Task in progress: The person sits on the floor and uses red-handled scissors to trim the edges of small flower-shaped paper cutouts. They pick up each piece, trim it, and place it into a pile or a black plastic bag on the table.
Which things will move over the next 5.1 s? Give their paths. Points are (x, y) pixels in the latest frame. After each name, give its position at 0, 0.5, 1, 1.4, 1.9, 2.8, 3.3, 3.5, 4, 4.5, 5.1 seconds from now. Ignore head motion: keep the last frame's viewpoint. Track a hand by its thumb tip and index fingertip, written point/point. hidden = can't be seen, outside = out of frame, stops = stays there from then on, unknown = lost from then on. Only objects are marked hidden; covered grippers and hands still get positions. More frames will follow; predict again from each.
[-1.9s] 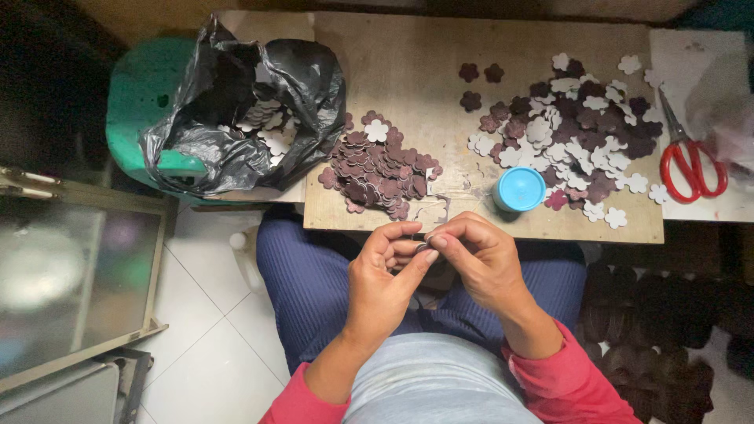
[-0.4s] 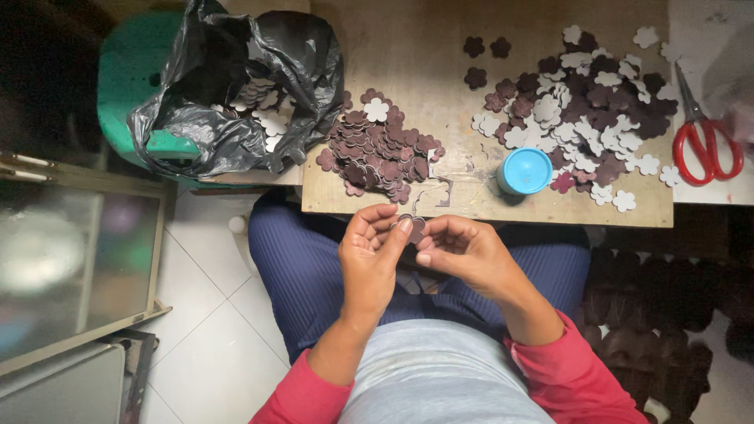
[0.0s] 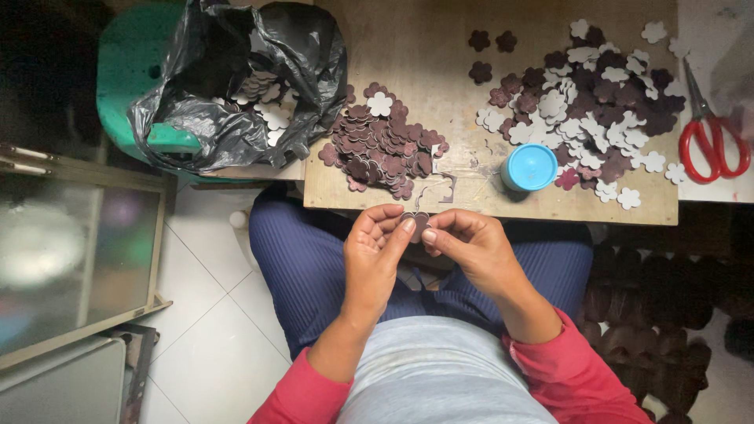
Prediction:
red-handled scissors: (707, 124) (707, 124) (707, 124) (707, 124) (707, 124) (707, 124) (707, 124) (708, 120) (707, 130) (635, 239) (460, 262)
brown flower cutout: (416, 226) (415, 228) (405, 228) (289, 162) hidden hidden hidden hidden hidden hidden hidden
brown flower cutout: hidden hidden hidden hidden hidden (424, 216) (400, 219) (407, 214) (435, 212) (436, 219) (422, 224)
left hand: (409, 225)/(400, 209) (410, 232)/(398, 215) (402, 231)/(391, 221) (281, 168)/(266, 158) (318, 140)/(278, 113) (413, 215)/(414, 214) (389, 211)/(395, 204) (400, 209)/(402, 191) (437, 209)/(428, 193) (434, 217)/(426, 198) (420, 225)/(413, 206)
right hand: (431, 236)/(427, 232) (430, 232)/(424, 234) (411, 239)/(410, 237) (368, 186)/(373, 155) (362, 170)/(367, 151) (438, 195)/(426, 197) (598, 148)/(593, 139) outside (703, 171)/(742, 166) (609, 267)/(615, 242) (466, 297)/(442, 259)

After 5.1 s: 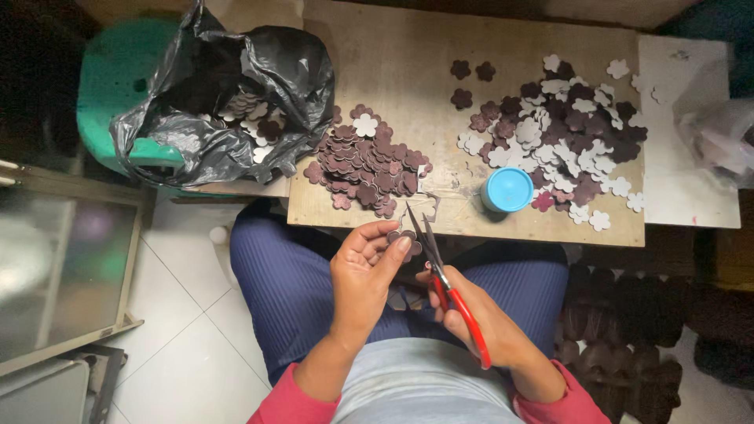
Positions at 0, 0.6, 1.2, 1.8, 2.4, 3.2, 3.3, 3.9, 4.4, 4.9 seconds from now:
red-handled scissors: (442, 280) (446, 288) (450, 289) (453, 291) (455, 295) (453, 292) (452, 292) (459, 281) (577, 231) (646, 188)
brown flower cutout: (405, 243) (415, 247) (419, 247) (418, 249) (414, 251) (410, 245) (410, 246) (394, 230) (374, 215) (366, 211)
left hand: (403, 244)/(396, 225) (414, 251)/(409, 231) (420, 251)/(417, 232) (420, 252)/(416, 231) (414, 252)/(411, 232) (412, 248)/(406, 226) (411, 248)/(406, 225) (396, 234)/(382, 207) (379, 224)/(359, 196) (354, 212)/(352, 196)
right hand: (447, 315)/(425, 277) (445, 322)/(433, 287) (450, 324)/(442, 291) (453, 325)/(447, 298) (444, 316)/(455, 301) (449, 318)/(449, 305) (449, 317)/(451, 306) (451, 293)/(460, 301) (556, 235)/(565, 247) (624, 198)/(647, 215)

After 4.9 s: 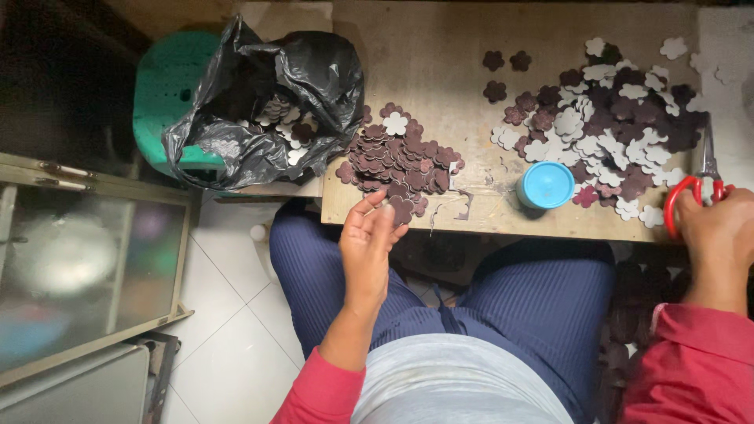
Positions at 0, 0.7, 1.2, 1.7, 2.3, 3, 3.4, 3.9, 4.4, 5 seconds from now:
red-handled scissors: (707, 180) (678, 176) (680, 181) (680, 181) (680, 181) (680, 181) (680, 181) (680, 181) (680, 181) (693, 178)
brown flower cutout: hidden hidden hidden (441, 246) (449, 254) (453, 259) (443, 256) (406, 238) (406, 245) (422, 246)
left hand: (385, 212)/(383, 195) (341, 137)/(321, 105) (398, 204)/(393, 187) (435, 251)/(436, 243) (442, 262)/(434, 238) (449, 271)/(440, 248) (443, 260)/(438, 243) (406, 242)/(392, 234) (406, 247)/(399, 232) (422, 246)/(414, 233)
right hand: (679, 191)/(707, 209) (660, 187)/(710, 185) (676, 203)/(725, 182) (454, 263)/(467, 206) (467, 255)/(474, 211) (470, 253)/(470, 207) (451, 271)/(459, 220) (433, 272)/(437, 221) (595, 199)/(604, 186) (678, 196)/(719, 193)

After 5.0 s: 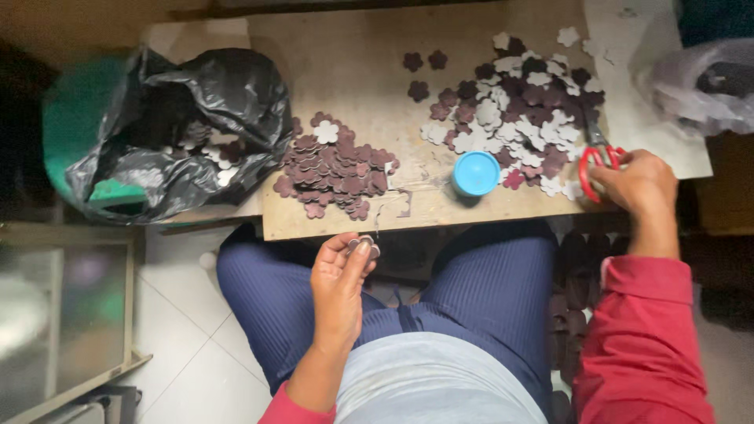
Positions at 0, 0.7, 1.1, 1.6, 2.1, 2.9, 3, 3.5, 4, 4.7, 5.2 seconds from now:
red-handled scissors: (598, 151) (423, 296) (417, 294) (419, 295) (419, 294) (421, 295) (421, 295) (424, 294) (423, 293) (425, 287) (420, 284)
brown flower cutout: (364, 249) (374, 260) (373, 261) (377, 260) (376, 261) (373, 261) (373, 261) (371, 263) (371, 262) (361, 252) (357, 252)
left hand: (364, 249)/(355, 236) (376, 260)/(368, 244) (375, 261)/(367, 246) (379, 261)/(371, 245) (379, 261)/(371, 246) (376, 261)/(365, 240) (376, 261)/(363, 240) (376, 263)/(359, 238) (375, 262)/(357, 236) (362, 253)/(345, 232) (359, 250)/(346, 230)
right hand: (589, 169)/(621, 161) (423, 324)/(405, 284) (409, 319)/(406, 300) (413, 318)/(411, 299) (412, 319)/(412, 301) (413, 315)/(420, 305) (412, 315)/(422, 307) (416, 313)/(430, 308) (420, 313)/(417, 312) (419, 309)/(423, 299) (407, 316)/(430, 279)

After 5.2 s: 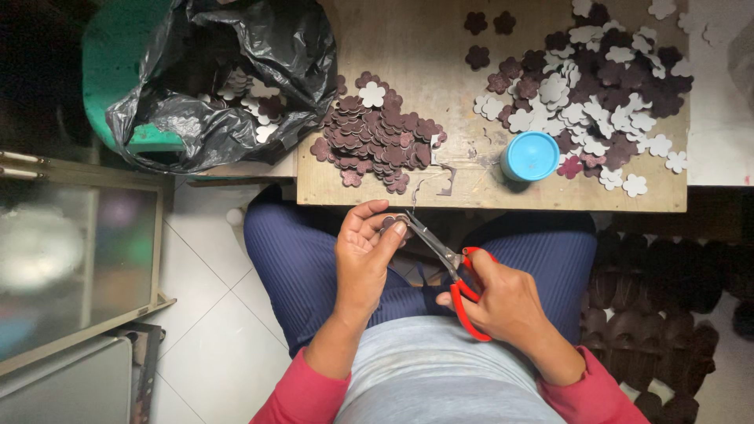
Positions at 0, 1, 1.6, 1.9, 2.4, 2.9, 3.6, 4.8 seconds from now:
red-handled scissors: (457, 269) (463, 264) (464, 264) (463, 264) (469, 261) (689, 160) (666, 138) (664, 141)
brown flower cutout: (396, 227) (399, 229) (396, 227) (395, 226) (393, 226) (373, 208) (263, 126) hidden
left hand: (398, 226)/(386, 203) (402, 229)/(391, 205) (402, 230)/(389, 201) (402, 229)/(389, 201) (398, 226)/(386, 200) (371, 209)/(361, 189) (264, 128)/(249, 115) (376, 186)/(374, 172)
right hand: (439, 300)/(468, 265) (445, 285)/(477, 266) (447, 288)/(472, 260) (446, 286)/(473, 261) (456, 277)/(483, 262) (662, 165)/(690, 185) (664, 138)/(708, 127) (397, 173)/(386, 153)

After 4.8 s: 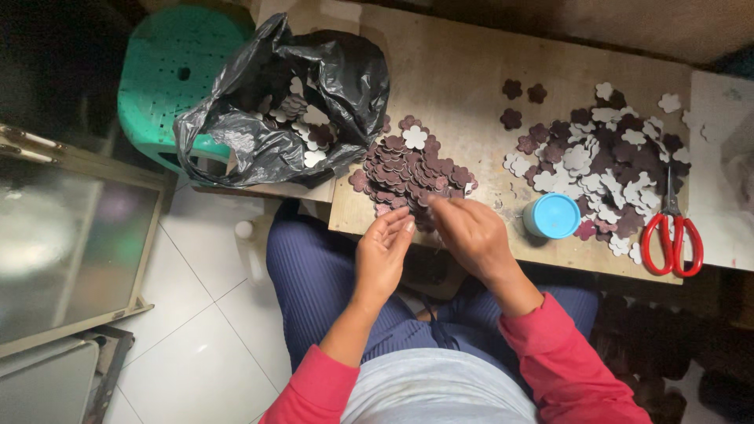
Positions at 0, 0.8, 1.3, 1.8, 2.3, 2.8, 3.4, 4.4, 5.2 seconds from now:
brown flower cutout: (426, 216) (449, 267) (457, 269) (455, 276) (441, 267) (436, 268) (285, 130) hidden hidden
left hand: (411, 224)/(408, 210) (440, 269)/(432, 246) (444, 275)/(432, 244) (453, 285)/(443, 257) (446, 271)/(443, 260) (434, 273)/(431, 267) (288, 132)/(276, 121) (432, 244)/(434, 223) (455, 249)/(452, 237)
right hand: (438, 216)/(433, 197) (456, 278)/(468, 238) (465, 275)/(473, 242) (463, 273)/(470, 235) (448, 279)/(444, 269) (439, 280)/(432, 280) (459, 215)/(468, 194) (468, 184)/(479, 159) (467, 255)/(467, 218)

